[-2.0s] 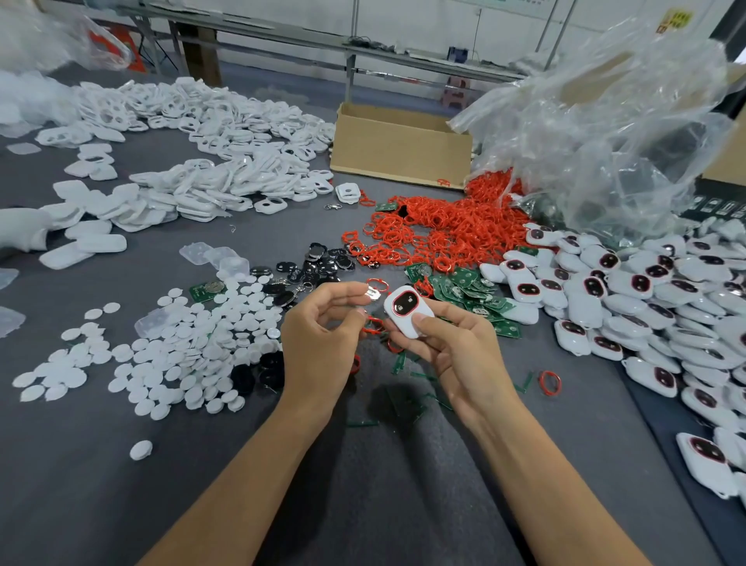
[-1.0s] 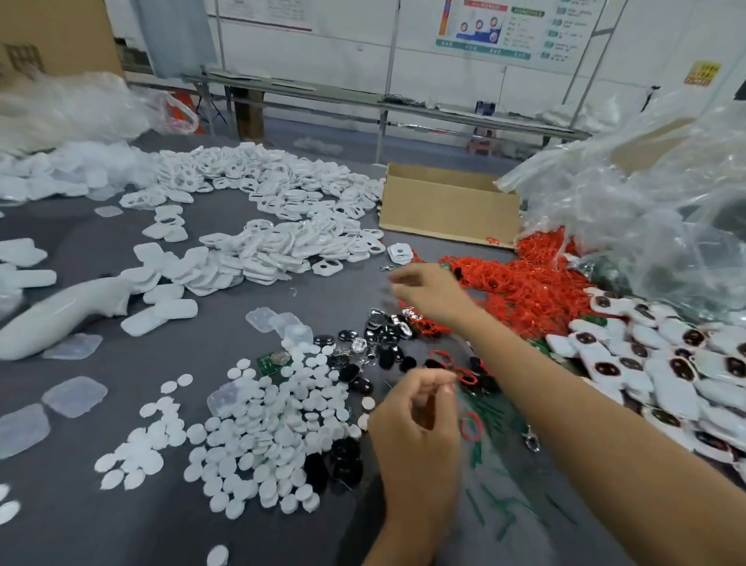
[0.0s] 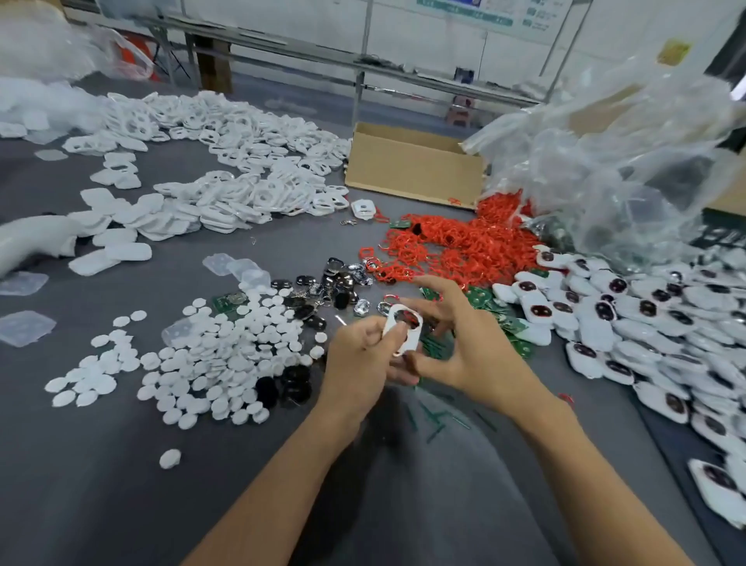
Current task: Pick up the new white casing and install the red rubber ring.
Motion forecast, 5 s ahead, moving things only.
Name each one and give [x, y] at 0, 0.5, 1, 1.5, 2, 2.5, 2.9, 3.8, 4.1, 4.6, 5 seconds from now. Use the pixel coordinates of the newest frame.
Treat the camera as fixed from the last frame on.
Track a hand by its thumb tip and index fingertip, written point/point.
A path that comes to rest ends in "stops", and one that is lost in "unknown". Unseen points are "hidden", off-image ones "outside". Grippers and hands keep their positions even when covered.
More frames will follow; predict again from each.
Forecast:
white plastic casing: [402, 329] [385, 320] [391, 332] [407, 335] [405, 340] [407, 338] [414, 338] [405, 346] [399, 342] [405, 345] [405, 345]
left hand: [400, 322]/[412, 333] [389, 322]/[394, 312] [399, 323]/[403, 294] [412, 333]/[411, 308] [399, 314]/[418, 321] [403, 319]/[423, 316] [409, 318]/[423, 314] [402, 321]/[420, 316] [398, 318]/[416, 317] [406, 321]/[422, 319] [400, 324]/[412, 319]
right hand: [409, 359]/[407, 288] [417, 320]/[413, 313] [429, 318]/[428, 323] [422, 314]/[420, 320] [421, 317]/[416, 320] [419, 321]/[419, 314] [429, 324]/[410, 310] [425, 321]/[415, 313] [416, 318]/[405, 307] [427, 326]/[418, 319] [416, 327]/[410, 326]

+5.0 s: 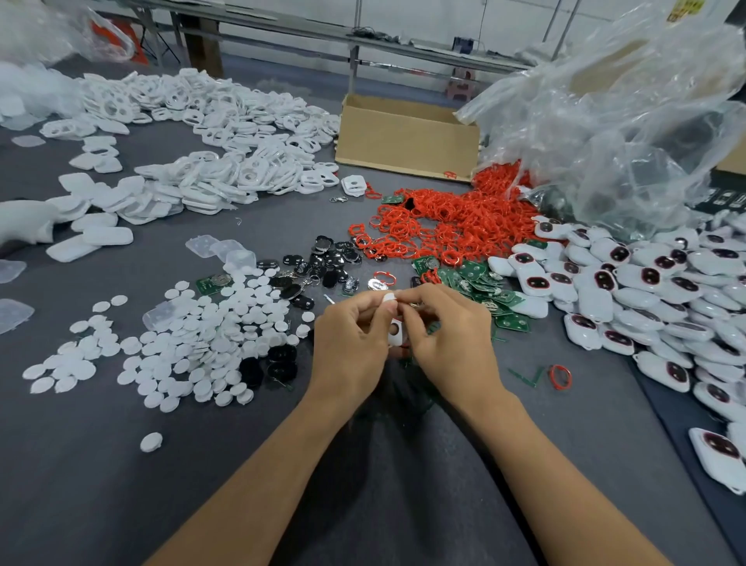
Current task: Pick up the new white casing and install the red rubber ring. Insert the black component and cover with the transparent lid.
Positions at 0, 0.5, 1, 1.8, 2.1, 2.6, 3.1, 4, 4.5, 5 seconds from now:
white plastic casing: [394, 321] [397, 318] [394, 312] [391, 311] [389, 323] [385, 316] [385, 314] [388, 322] [399, 322] [412, 321]
black oval component: hidden hidden hidden hidden [348, 282] [424, 259] [406, 283] [386, 309] hidden hidden
left hand: [389, 301]/[402, 295] [400, 307]/[415, 294] [392, 303]/[403, 288] [385, 320]/[402, 297] [380, 328]/[399, 316] [382, 314]/[400, 300] [383, 320]/[398, 298] [390, 314]/[402, 306] [395, 331]/[412, 317] [375, 346]/[413, 345]
right hand: [405, 303]/[399, 302] [403, 304]/[397, 292] [406, 297]/[385, 288] [421, 266]/[409, 283] [347, 292]/[345, 279] [449, 275]/[416, 247] [401, 304]/[399, 269] [402, 308]/[391, 299] [346, 291]/[323, 289] [302, 310]/[293, 301]

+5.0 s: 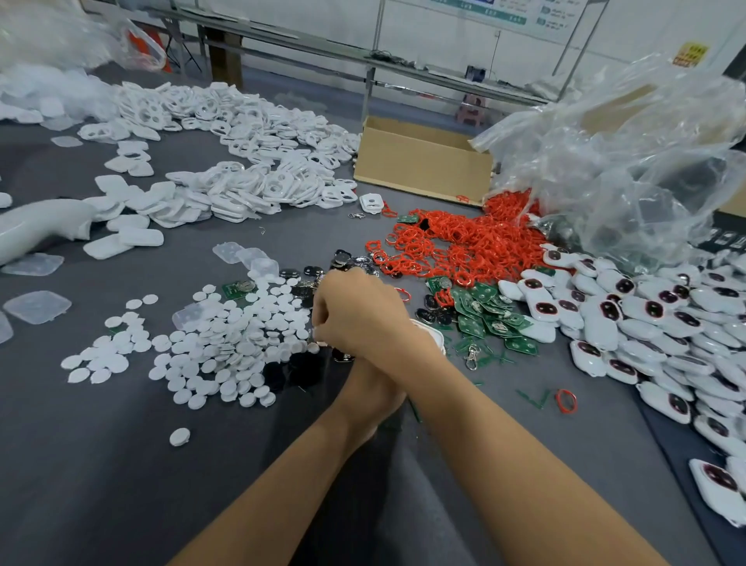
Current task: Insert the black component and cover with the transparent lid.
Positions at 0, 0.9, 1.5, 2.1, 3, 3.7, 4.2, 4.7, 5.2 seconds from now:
white plastic casing: [428, 338] [404, 333] [400, 333] [405, 331] [421, 335] [390, 325] stops
black oval component: hidden [398, 326] [395, 327] [396, 325] [413, 328] [379, 321] [381, 323] stops
left hand: [390, 360]/[430, 362] [399, 325]/[413, 324] [399, 326]/[418, 327] [398, 324]/[417, 321] [413, 331]/[433, 326] [389, 327]/[399, 313] [396, 331]/[399, 313] [408, 339]/[402, 311] [409, 342]/[404, 313]
right hand: [323, 320]/[315, 311] [423, 336]/[414, 336] [413, 327]/[414, 324] [413, 335]/[417, 310] [420, 345]/[407, 327] [514, 353]/[480, 319] [551, 355]/[513, 338] [516, 358]/[506, 353] [499, 348]/[498, 341]

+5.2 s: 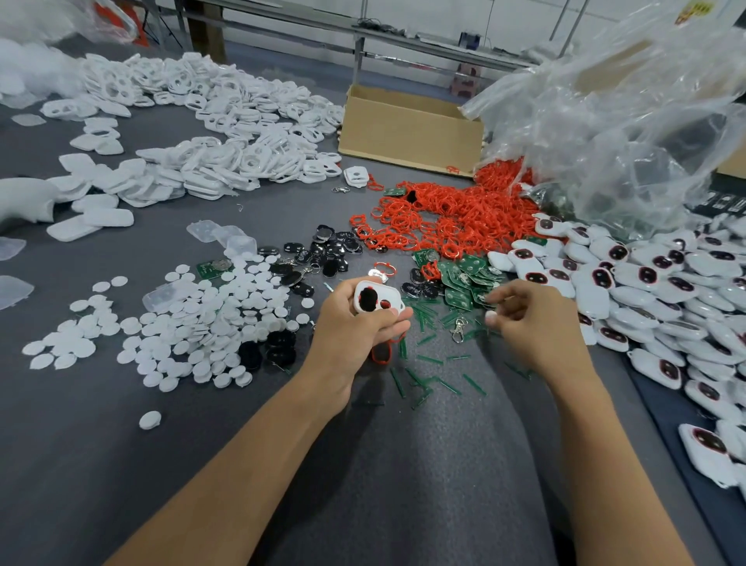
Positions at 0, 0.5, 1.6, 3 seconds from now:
white plastic casing: [379, 300] [387, 306] [392, 309] [400, 309]
black oval component: [368, 299] [381, 306] [387, 309] [391, 304]
small white round button: [491, 316] [399, 309] [405, 314] [409, 312]
left hand: [393, 315]/[388, 286] [410, 326]/[406, 296] [412, 336]/[410, 301] [398, 313]/[414, 297]
right hand: [488, 319]/[486, 311] [405, 310]/[395, 301] [405, 315]/[403, 310] [409, 313]/[395, 295]

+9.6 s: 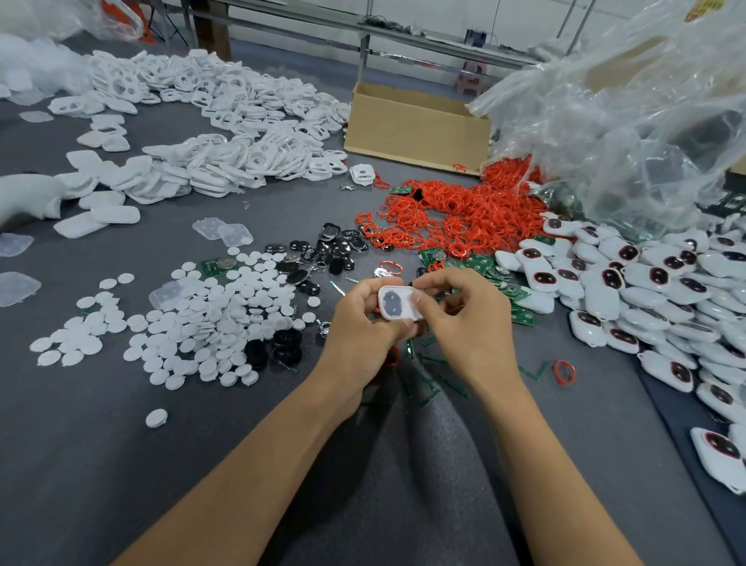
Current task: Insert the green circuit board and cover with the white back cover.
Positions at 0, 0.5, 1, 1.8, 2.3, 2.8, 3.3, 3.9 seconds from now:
white plastic casing: [400, 302] [404, 299] [404, 300] [397, 296] [402, 300] [418, 311] stops
green circuit board: hidden hidden [508, 307] [456, 324] [472, 318] [415, 311] stops
left hand: [423, 316]/[416, 280] [414, 322]/[407, 280] [415, 322]/[410, 283] [405, 315]/[399, 279] [410, 321]/[407, 281] [426, 337]/[425, 297] [421, 337]/[423, 298] [406, 314]/[423, 299]
right hand: [418, 295]/[414, 286] [515, 291]/[505, 271] [481, 307]/[494, 304] [447, 331]/[443, 321] [452, 317]/[458, 315] [427, 319]/[429, 306] stops

